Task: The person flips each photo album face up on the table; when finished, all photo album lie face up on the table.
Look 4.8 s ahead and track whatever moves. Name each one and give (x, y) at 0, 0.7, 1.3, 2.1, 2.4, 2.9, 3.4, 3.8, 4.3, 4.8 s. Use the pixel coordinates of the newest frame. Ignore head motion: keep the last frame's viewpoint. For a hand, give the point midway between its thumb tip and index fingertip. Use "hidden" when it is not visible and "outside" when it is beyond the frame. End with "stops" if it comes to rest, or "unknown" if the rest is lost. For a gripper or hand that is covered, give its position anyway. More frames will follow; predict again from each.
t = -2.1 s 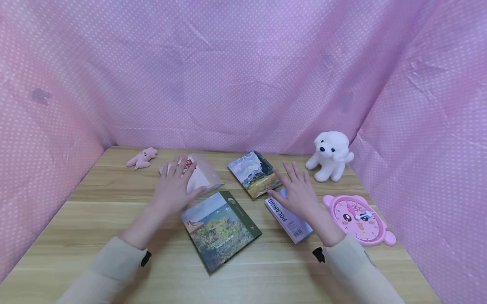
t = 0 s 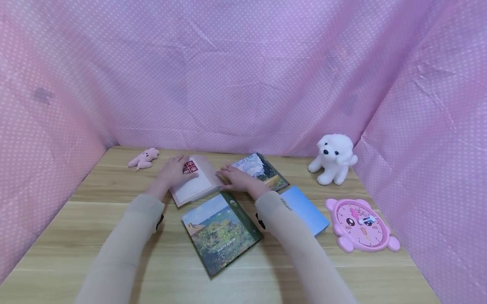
pale pink photo album with red characters: (194, 180) (193, 179) (194, 178) (195, 174) (199, 173) (202, 167) (207, 164) (206, 163) (203, 163) (199, 166)
left hand: (189, 165) (188, 166) (186, 164) (187, 152) (188, 149) (191, 145) (193, 145) (191, 143) (189, 143) (182, 146)
right hand: (215, 181) (212, 181) (211, 177) (207, 169) (207, 165) (206, 163) (207, 165) (207, 162) (206, 163) (203, 172)

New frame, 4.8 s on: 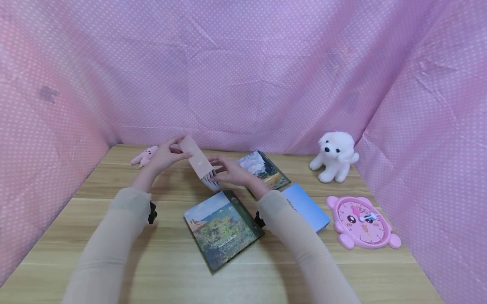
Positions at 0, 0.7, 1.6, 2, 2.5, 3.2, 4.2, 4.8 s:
pale pink photo album with red characters: (200, 163) (198, 165) (200, 169) (200, 173) stops
left hand: (184, 144) (180, 147) (178, 156) (178, 159) (177, 164) (172, 167) (216, 157) (243, 158)
right hand: (205, 170) (206, 176) (209, 179) (210, 181) (211, 183) (216, 179) (257, 168) (275, 167)

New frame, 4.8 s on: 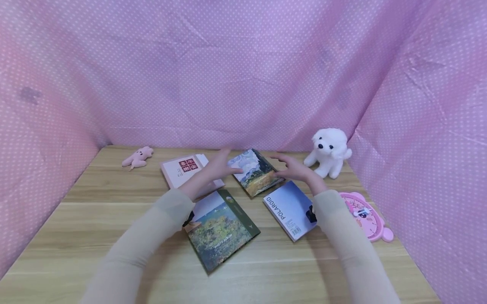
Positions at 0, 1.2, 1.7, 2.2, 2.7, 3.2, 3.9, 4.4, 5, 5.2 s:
photo album with wheat field and cypress painting: (254, 172) (255, 172) (255, 172) (256, 172) (256, 171) (256, 170) (250, 169) (251, 168) (254, 157) (255, 157)
left hand: (237, 157) (239, 167) (239, 169) (238, 170) (239, 169) (239, 163) (236, 150) (237, 147) (239, 139) (241, 140)

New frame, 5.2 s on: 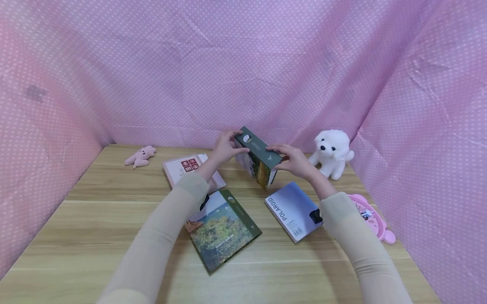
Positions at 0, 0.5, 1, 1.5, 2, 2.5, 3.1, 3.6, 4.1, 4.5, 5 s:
photo album with wheat field and cypress painting: (257, 158) (257, 160) (256, 160) (252, 161) (251, 163) (251, 164) (253, 165) (254, 168) (253, 169) stops
left hand: (243, 141) (242, 144) (240, 144) (235, 144) (233, 146) (232, 148) (234, 151) (231, 154) (233, 160) (235, 163) (235, 165)
right hand: (268, 159) (267, 160) (265, 163) (260, 165) (258, 169) (263, 172) (264, 173) (263, 178) (263, 180) (260, 181) (259, 183)

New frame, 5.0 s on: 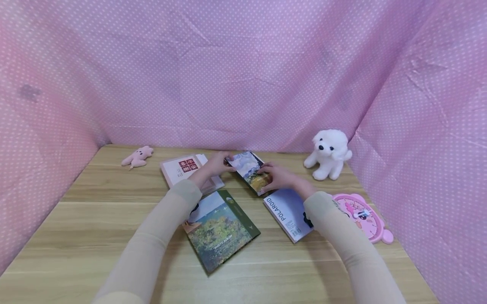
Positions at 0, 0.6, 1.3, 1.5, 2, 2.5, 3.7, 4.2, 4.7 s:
left hand: (233, 165) (230, 167) (226, 166) (226, 169) (222, 185) (221, 201) (220, 204) (221, 200) (220, 195)
right hand: (257, 183) (257, 185) (260, 182) (258, 183) (252, 199) (244, 222) (243, 232) (242, 231) (245, 223)

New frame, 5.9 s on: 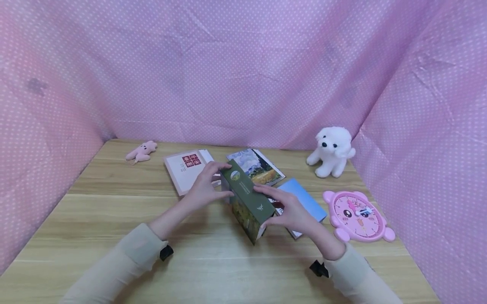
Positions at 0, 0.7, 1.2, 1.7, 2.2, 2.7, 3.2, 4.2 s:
green photo album with coastal garden painting: (247, 202) (245, 203) (239, 204) (233, 206) (231, 209) (230, 214) (230, 220) (224, 225)
left hand: (230, 182) (228, 180) (224, 180) (217, 183) (212, 188) (207, 191) (205, 193) (198, 207)
right hand: (256, 209) (253, 209) (250, 213) (245, 223) (244, 228) (243, 232) (241, 234) (237, 236)

